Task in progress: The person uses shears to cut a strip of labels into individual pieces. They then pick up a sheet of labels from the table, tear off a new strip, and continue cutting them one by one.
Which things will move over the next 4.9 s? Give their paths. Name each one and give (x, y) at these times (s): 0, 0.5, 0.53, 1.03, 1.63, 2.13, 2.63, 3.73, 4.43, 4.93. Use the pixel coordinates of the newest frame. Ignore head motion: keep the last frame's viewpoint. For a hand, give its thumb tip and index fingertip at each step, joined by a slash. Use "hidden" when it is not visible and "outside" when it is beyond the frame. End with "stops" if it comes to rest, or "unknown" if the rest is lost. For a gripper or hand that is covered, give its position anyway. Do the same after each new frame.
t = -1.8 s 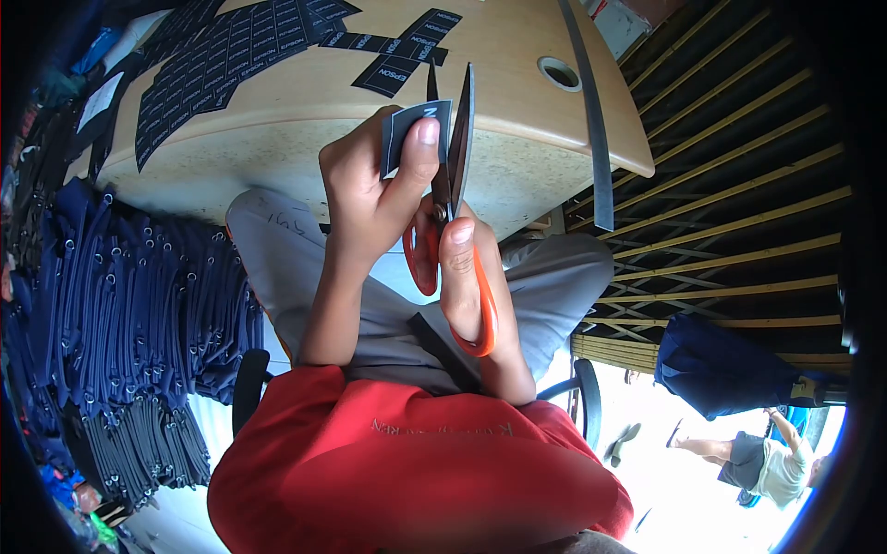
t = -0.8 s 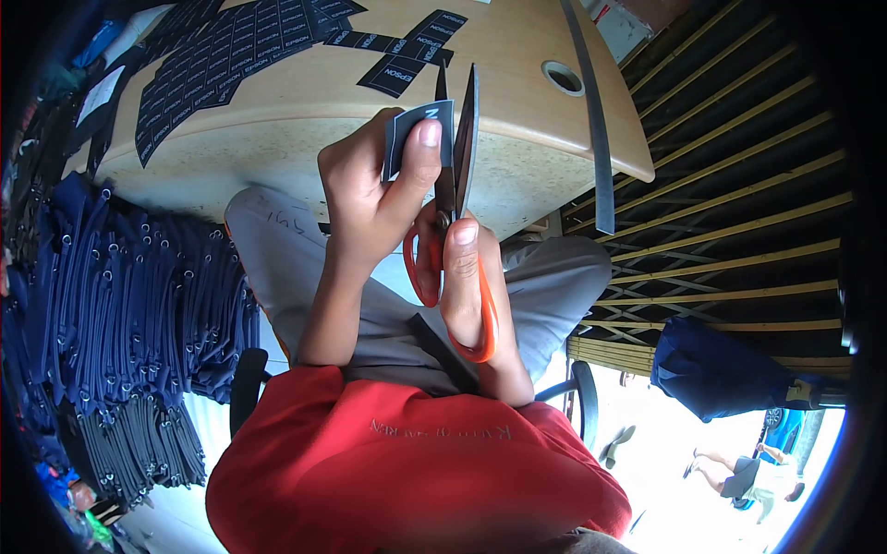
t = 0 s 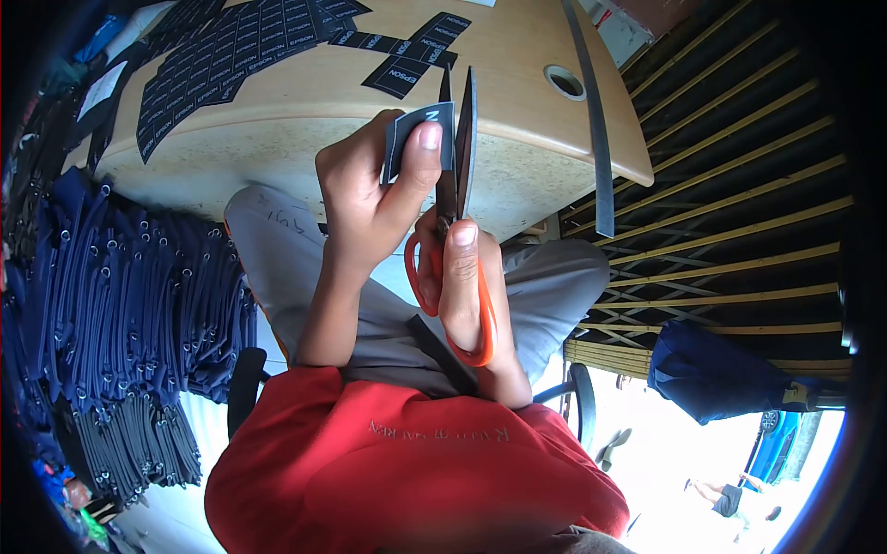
orange-handled shears: (448, 223) (449, 221) (449, 222) (452, 219) (455, 220) (454, 220) (454, 221) (544, 212) (582, 211) (550, 199)
single black Epson label: (417, 138) (412, 137) (413, 137) (426, 139) (429, 143) (425, 146) (425, 149) (460, 194) (524, 183) (477, 190)
left hand: (430, 128)/(426, 148) (426, 125)/(420, 146) (428, 126)/(422, 146) (441, 129)/(432, 152) (447, 132)/(436, 157) (442, 133)/(427, 160) (440, 135)/(427, 160) (479, 198)/(451, 220) (507, 167)/(505, 156) (499, 188)/(486, 188)
right hand: (475, 218)/(424, 253) (469, 248)/(430, 249) (470, 253)/(429, 249) (478, 254)/(430, 242) (485, 222)/(424, 238) unknown

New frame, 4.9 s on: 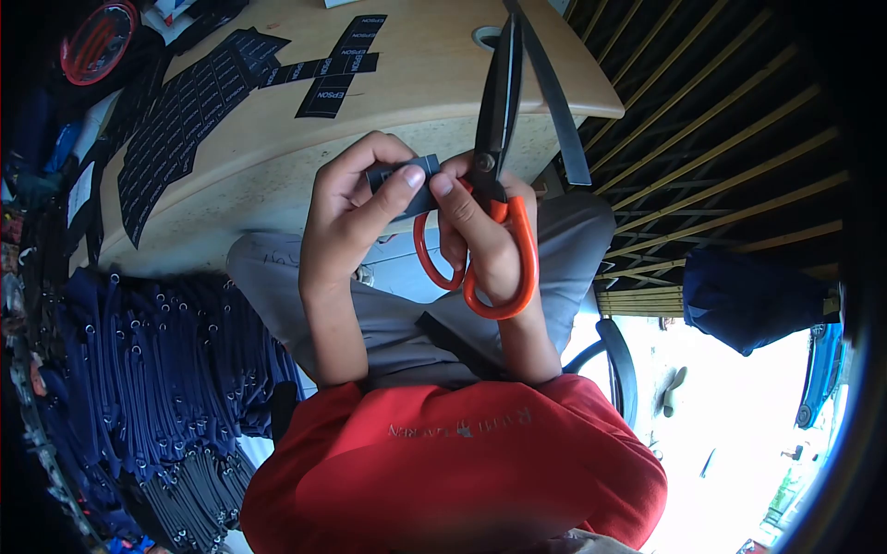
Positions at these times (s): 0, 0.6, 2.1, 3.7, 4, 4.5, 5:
orange-handled shears: (486, 170) (448, 186) (400, 216) (390, 216) (390, 213) (391, 212) (410, 205)
single black Epson label: (406, 187) (343, 133) (346, 147) hidden (340, 152) (343, 155) (347, 158)
left hand: (424, 178)/(416, 182) (353, 136)/(376, 158) (362, 144)/(375, 180) unknown
right hand: (440, 180)/(437, 187) (418, 193)/(435, 208) (379, 235)/(398, 238) (397, 211)/(393, 250) (398, 208)/(396, 253) (400, 204)/(400, 258) (412, 203)/(398, 247)

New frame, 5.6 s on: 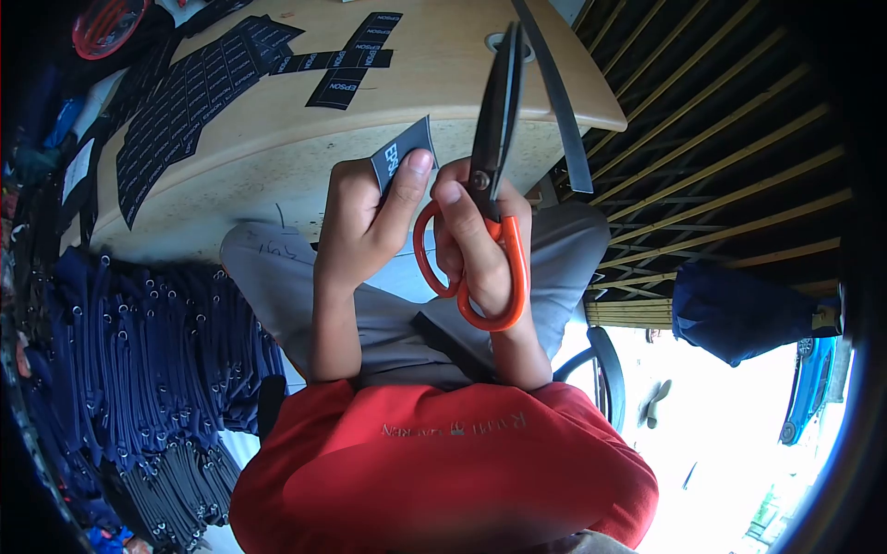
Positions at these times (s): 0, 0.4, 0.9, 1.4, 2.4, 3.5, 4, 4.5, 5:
orange-handled shears: (482, 187) (498, 180) (416, 210) (402, 214) (402, 210) stops
single black Epson label: (403, 154) (424, 165) (361, 140) (355, 137) (355, 137) (344, 138) (337, 140) stops
left hand: (425, 154)/(417, 192) (438, 169)/(425, 200) (371, 136)/(384, 173) (369, 134)/(378, 155) (367, 135)/(371, 157) (357, 139)/(365, 162) (352, 139)/(361, 171) (350, 141)/(358, 175) (351, 139)/(364, 168)
right hand: (437, 193)/(439, 197) (453, 189)/(449, 188) (419, 233)/(403, 236) (405, 240)/(400, 240) (401, 206)/(390, 239) (406, 205)/(397, 257) (393, 206)/(391, 253) stops

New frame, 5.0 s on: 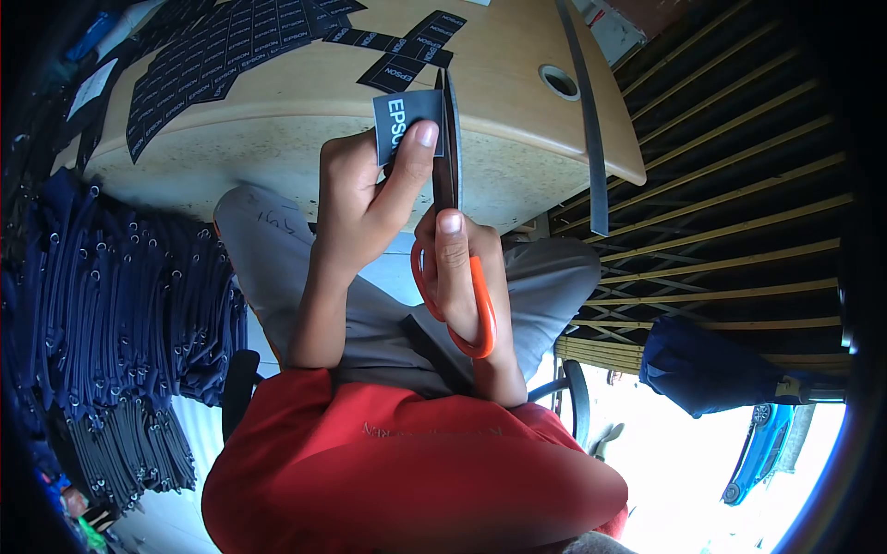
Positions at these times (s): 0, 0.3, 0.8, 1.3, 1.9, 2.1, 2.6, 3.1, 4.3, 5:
orange-handled shears: (446, 211) (474, 209) (493, 232) (403, 343) (414, 348) (403, 329) (455, 286) (583, 95) (615, 156) (628, 184)
single black Epson label: (409, 126) (410, 126) (403, 41) hidden hidden hidden hidden hidden hidden hidden
four-label black Epson strip: (412, 53) (412, 53) (412, 53) (412, 53) (412, 53) (412, 53) (412, 53) (437, 47) outside (534, 136)
black Epson label strip: (387, 44) (387, 44) (387, 44) (387, 44) (387, 44) (408, 33) (413, 38) (492, 61) (399, 15) (399, 15)
left hand: (431, 131)/(427, 163) (430, 133)/(422, 166) (423, 43)/(416, 54) outside (383, 48)/(381, 36) (395, 46)/(389, 39) (400, 50)/(394, 37) (427, 46)/(418, 30) outside (461, 103)/(541, 88)
right hand: (449, 209)/(430, 257) (484, 201)/(444, 252) (451, 246)/(464, 216) (395, 349)/(390, 316) (416, 369)/(386, 336) (401, 338)/(386, 312) (436, 307)/(445, 265) (545, 91)/(583, 66) (642, 161)/(584, 122) (599, 164)/(578, 162)

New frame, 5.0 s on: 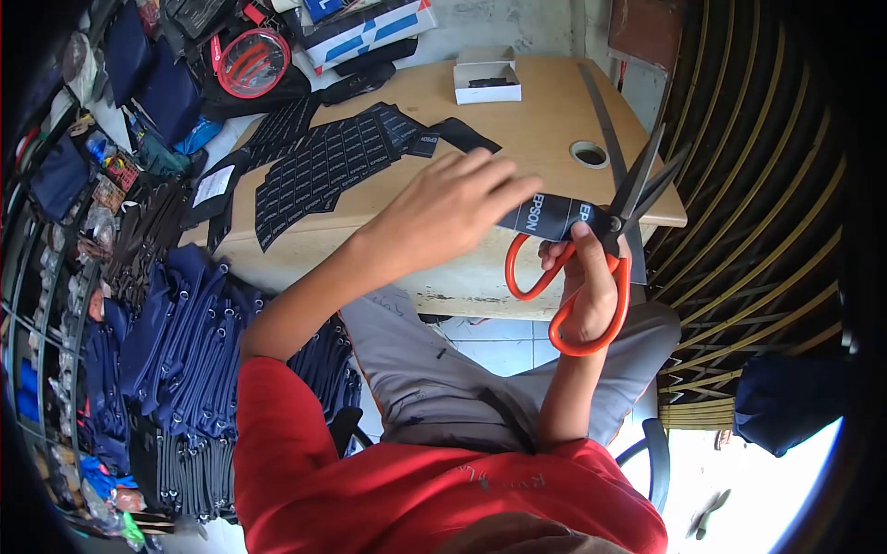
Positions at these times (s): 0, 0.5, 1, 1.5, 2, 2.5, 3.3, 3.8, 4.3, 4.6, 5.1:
orange-handled shears: (610, 231) (556, 227) (549, 239) (585, 237) (555, 239) (552, 236) (457, 268) (454, 268) (452, 266) (450, 265) (445, 264)
four-label black Epson strip: (543, 216) (520, 222) (466, 243) (504, 232) (477, 245) (467, 238) (399, 230) (393, 230) (389, 230) (384, 231) (381, 231)
left hand: (482, 206)/(530, 180) (500, 307)/(515, 232) (509, 242)/(511, 246) (535, 226)/(532, 242) (519, 234)/(514, 241) (501, 242)/(502, 246) (434, 222)/(442, 235) (427, 222)/(431, 227) (422, 221)/(428, 222) (419, 223)/(426, 225) (415, 223)/(419, 226)
right hand: (579, 224)/(568, 228) (531, 230)/(528, 236) (518, 244)/(516, 250) (553, 234)/(550, 235) (527, 238)/(524, 234) (528, 235)/(520, 238) (442, 279)/(445, 275) (441, 273)/(445, 283) (447, 265)/(448, 296) stops

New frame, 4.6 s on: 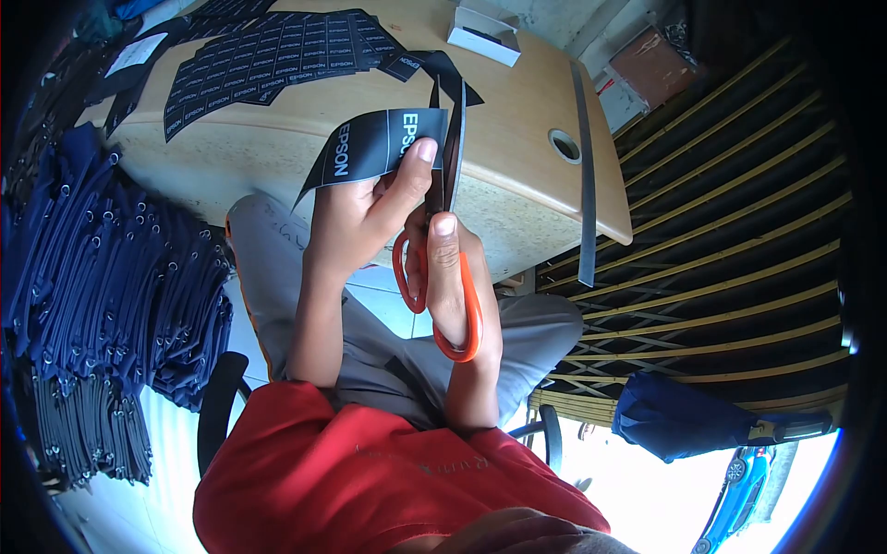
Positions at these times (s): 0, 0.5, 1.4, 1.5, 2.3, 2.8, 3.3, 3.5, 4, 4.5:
orange-handled shears: (439, 213) (434, 210) (451, 211) (469, 212) (541, 223) (547, 219) (479, 213) (439, 214) (412, 221) (437, 225)
four-label black Epson strip: (369, 144) (364, 143) (359, 140) (371, 143) (462, 185) (452, 174) (381, 129) (329, 118) (359, 126) (398, 151)
left hand: (432, 150)/(428, 155) (426, 148)/(419, 153) (417, 146)/(414, 153) (423, 154)/(419, 160) (506, 199)/(498, 207) (473, 172)/(462, 191) (402, 116)/(407, 144) (345, 100)/(367, 123) (382, 110)/(392, 148) (438, 144)/(422, 166)
right hand: (440, 213)/(414, 250) (442, 208)/(414, 255) (463, 200)/(421, 242) (478, 201)/(433, 237) (511, 220)/(507, 226) (520, 213)/(519, 216) (442, 210)/(447, 230) (409, 225)/(408, 233) (391, 233)/(388, 221) (417, 240)/(412, 224)

